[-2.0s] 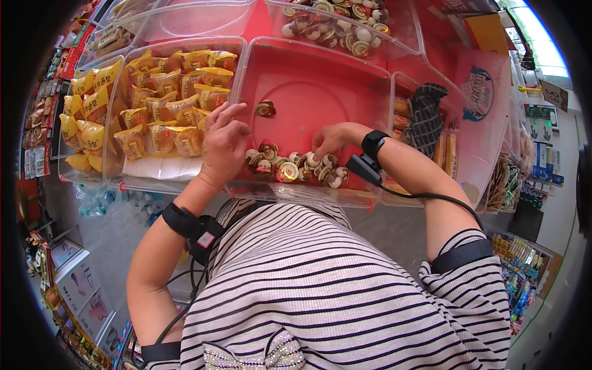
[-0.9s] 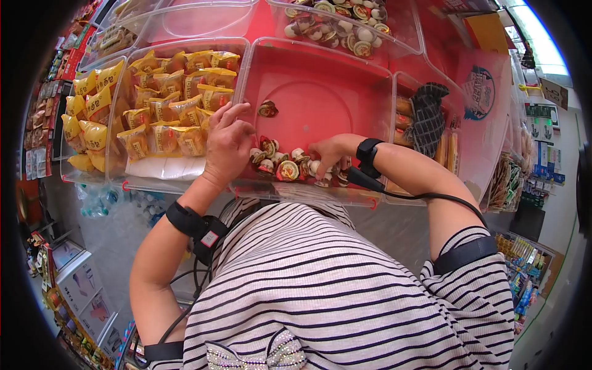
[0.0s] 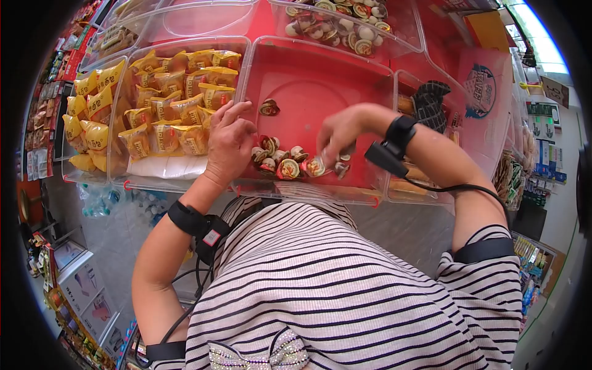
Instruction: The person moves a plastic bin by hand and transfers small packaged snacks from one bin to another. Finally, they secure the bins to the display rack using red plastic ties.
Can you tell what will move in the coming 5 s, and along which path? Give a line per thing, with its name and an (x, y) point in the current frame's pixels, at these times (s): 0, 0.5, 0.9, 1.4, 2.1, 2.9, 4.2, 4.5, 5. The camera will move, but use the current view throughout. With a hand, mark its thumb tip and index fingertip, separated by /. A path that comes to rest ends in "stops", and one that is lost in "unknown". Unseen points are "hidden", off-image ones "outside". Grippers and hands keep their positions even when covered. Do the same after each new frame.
pair of small snack cups: hidden (337, 144) (335, 152) (348, 151) hidden hidden hidden hidden hidden
handful of small snack cups: (279, 160) (279, 160) (279, 160) (279, 160) (279, 160) (285, 169) (317, 166) (313, 166) (304, 169)
right hand: (330, 164)/(326, 160) (323, 98)/(317, 79) (337, 157)/(327, 145) (352, 162)/(345, 151) (263, 118)/(264, 100) (274, 177)/(263, 159) (300, 163)/(294, 139) (301, 172)/(300, 152) (298, 182)/(286, 163)

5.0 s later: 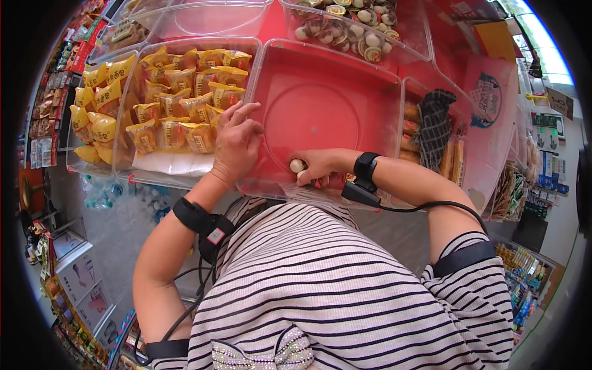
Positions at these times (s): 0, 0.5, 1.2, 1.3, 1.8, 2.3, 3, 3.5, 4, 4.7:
handful of small snack cups: (310, 172) outside hidden hidden hidden hidden hidden hidden hidden hidden
red plastic tie: hidden hidden hidden hidden hidden hidden (241, 196) (241, 196) (236, 186) (246, 175)
left hand: (253, 134)/(258, 131) (253, 135)/(258, 131) (254, 133)/(258, 131) (254, 133)/(258, 131) (254, 134)/(258, 131) (253, 134)/(258, 132) (227, 146)/(225, 130) (209, 150)/(205, 145) (228, 189)/(226, 184) (250, 190)/(242, 183)
right hand: (303, 184)/(292, 165) outside (343, 173)/(340, 168) (347, 176)/(340, 171) (358, 190)/(340, 180) (360, 185)/(357, 179) (310, 204)/(302, 170) (315, 208)/(307, 201) (307, 194)/(303, 188) (327, 210)/(331, 198)

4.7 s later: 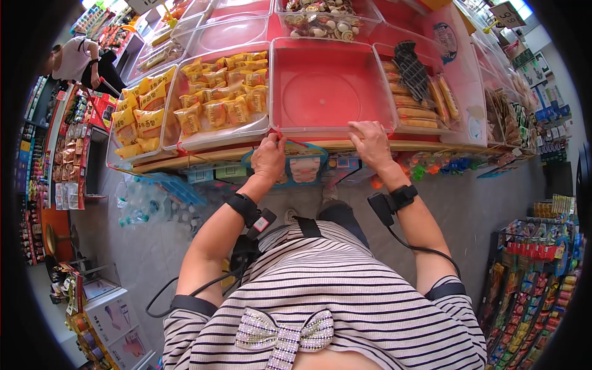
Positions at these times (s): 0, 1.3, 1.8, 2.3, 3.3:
red plastic tie: (278, 136) (240, 136) (231, 138) (242, 140) (254, 131)
blue printed package: (299, 166) (287, 167) (278, 169) (288, 166) (310, 156)
left hand: (284, 138)/(277, 139) (247, 140)/(244, 147) (239, 141)/(234, 148) (249, 145)/(243, 148) (300, 131)/(298, 124)
right hand: (350, 134)/(350, 124) (353, 134)/(353, 128) (353, 135)/(354, 127) (377, 145)/(382, 138) (381, 137)/(381, 141)

